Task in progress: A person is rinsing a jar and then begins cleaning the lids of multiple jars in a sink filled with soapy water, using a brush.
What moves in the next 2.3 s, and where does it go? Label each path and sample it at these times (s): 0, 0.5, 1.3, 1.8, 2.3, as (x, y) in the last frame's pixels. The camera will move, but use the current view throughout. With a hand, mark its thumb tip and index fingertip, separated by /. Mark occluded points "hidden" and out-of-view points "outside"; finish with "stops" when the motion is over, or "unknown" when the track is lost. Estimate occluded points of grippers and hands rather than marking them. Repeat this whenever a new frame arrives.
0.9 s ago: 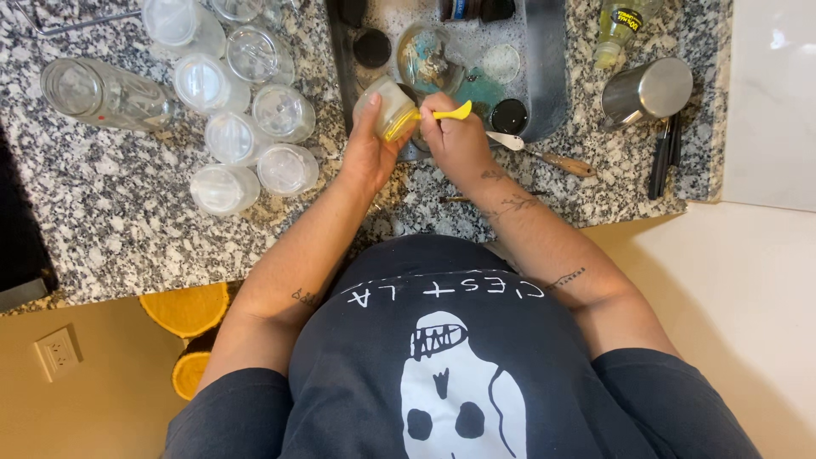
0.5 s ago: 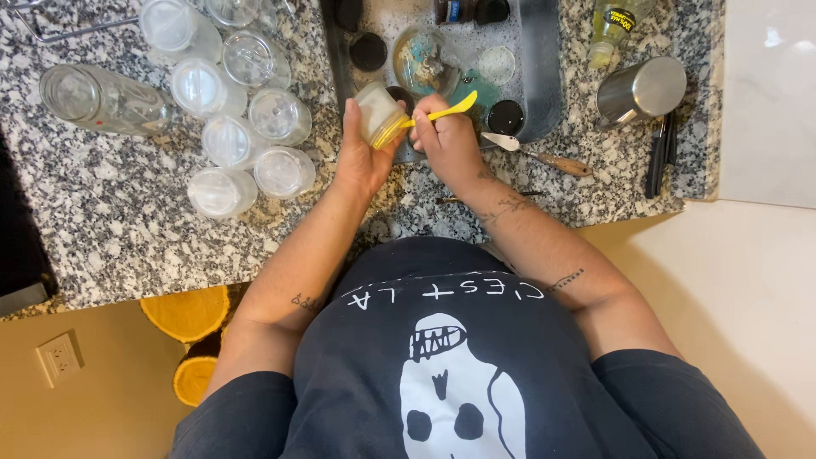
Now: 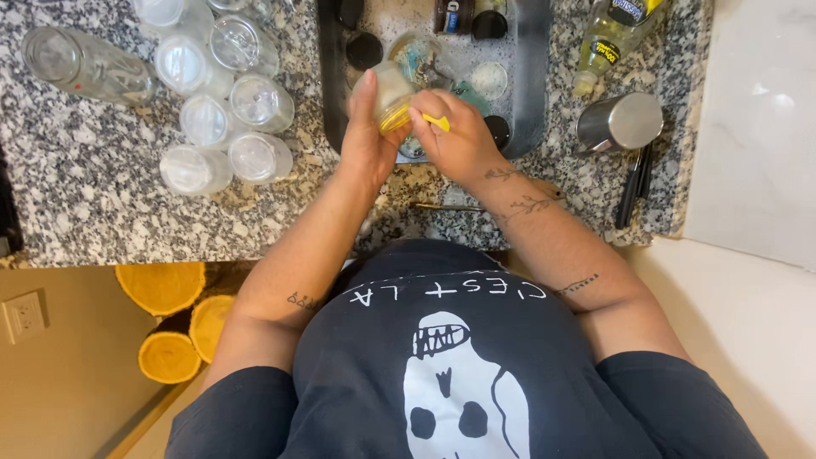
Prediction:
yellow plastic scraping tool: (422, 116) (462, 98) (463, 99) (457, 97) (450, 115)
left hand: (365, 77)/(376, 78) (352, 87)/(394, 66) (343, 85)/(391, 62) (343, 83)/(384, 63) (356, 73)/(384, 57)
right hand: (414, 111)/(418, 119) (442, 94)/(436, 107) (441, 95)/(435, 107) (433, 93)/(428, 110) (433, 107)/(437, 116)

